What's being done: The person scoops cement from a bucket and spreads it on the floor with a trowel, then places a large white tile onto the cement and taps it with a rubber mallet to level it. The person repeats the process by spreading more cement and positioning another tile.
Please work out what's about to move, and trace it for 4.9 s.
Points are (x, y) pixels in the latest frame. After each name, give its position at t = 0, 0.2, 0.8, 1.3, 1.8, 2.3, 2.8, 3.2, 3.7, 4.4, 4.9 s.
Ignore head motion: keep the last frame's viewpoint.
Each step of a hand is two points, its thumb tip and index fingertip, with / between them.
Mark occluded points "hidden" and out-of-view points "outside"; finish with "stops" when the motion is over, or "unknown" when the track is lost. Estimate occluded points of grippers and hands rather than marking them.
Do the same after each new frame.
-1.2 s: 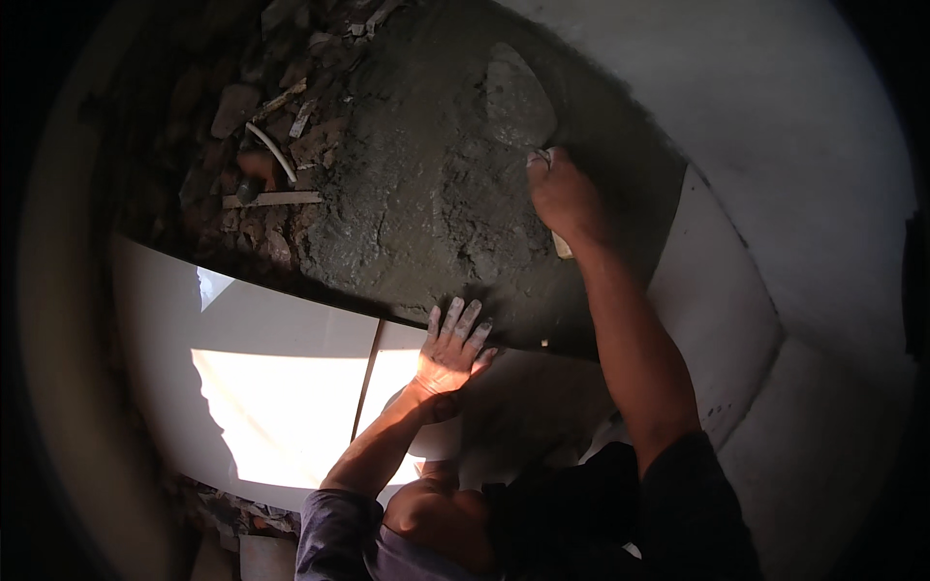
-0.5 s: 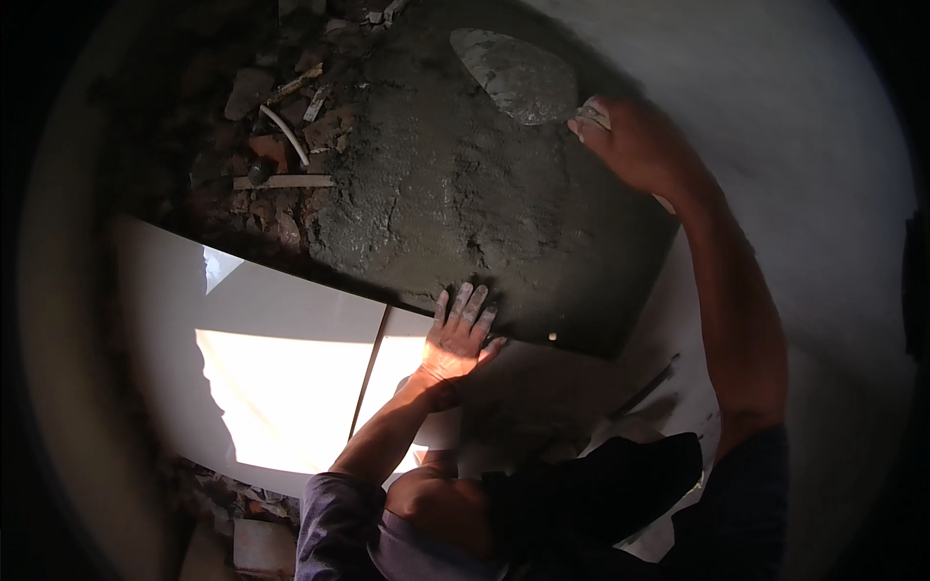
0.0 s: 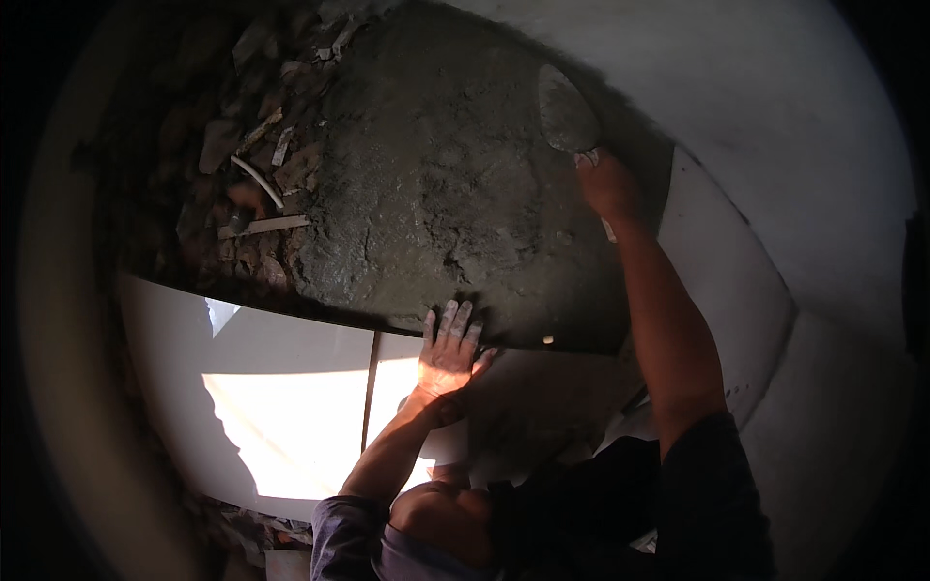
metal trowel with wooden handle: (571, 122) (537, 126) (498, 163) (637, 197) (483, 218) (454, 256) (434, 260) (538, 284) (501, 231) (595, 266) (626, 208)
left hand: (492, 352)/(474, 321) (488, 351)/(472, 322) (483, 350)/(467, 323) (482, 351)/(466, 317) (488, 352)/(471, 328) (369, 335)/(348, 315) (378, 345)/(358, 321) (438, 387)/(428, 364) (444, 366)/(421, 332) (434, 366)/(412, 333) (432, 369)/(408, 336)
right hand: (570, 154)/(583, 155) (565, 169)/(576, 172) (528, 210)/(539, 207) (649, 215)/(638, 224) (509, 250)/(517, 248) (483, 285)/(488, 280) (440, 334)/(448, 320) (528, 339)/(536, 327) (487, 290)/(494, 283) (614, 312)/(620, 300) (645, 241)/(651, 243)

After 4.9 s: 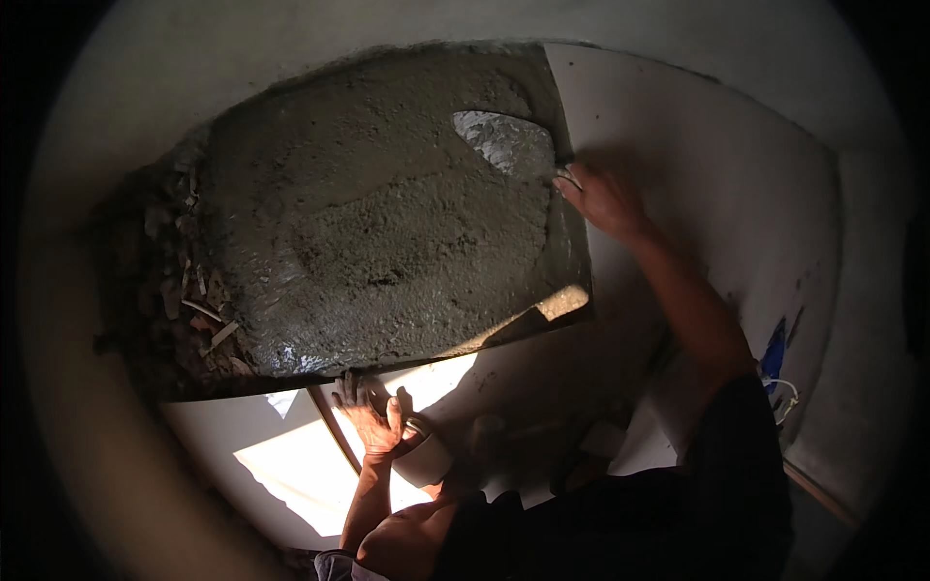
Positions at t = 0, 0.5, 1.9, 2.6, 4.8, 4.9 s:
metal trowel with wooden handle: (516, 148) (530, 128) (529, 122) (486, 103) (575, 150) (571, 146)
left hand: (396, 399)/(362, 377) (399, 400)/(366, 378) (401, 400)/(370, 378) (411, 397)/(384, 377) (422, 443)/(401, 430) (422, 443)/(402, 430)
right hand: (557, 173)/(577, 168) (551, 129)/(545, 148) (537, 113)/(539, 131) (496, 112)/(502, 129) (615, 158)/(626, 135) (614, 155)/(627, 131)

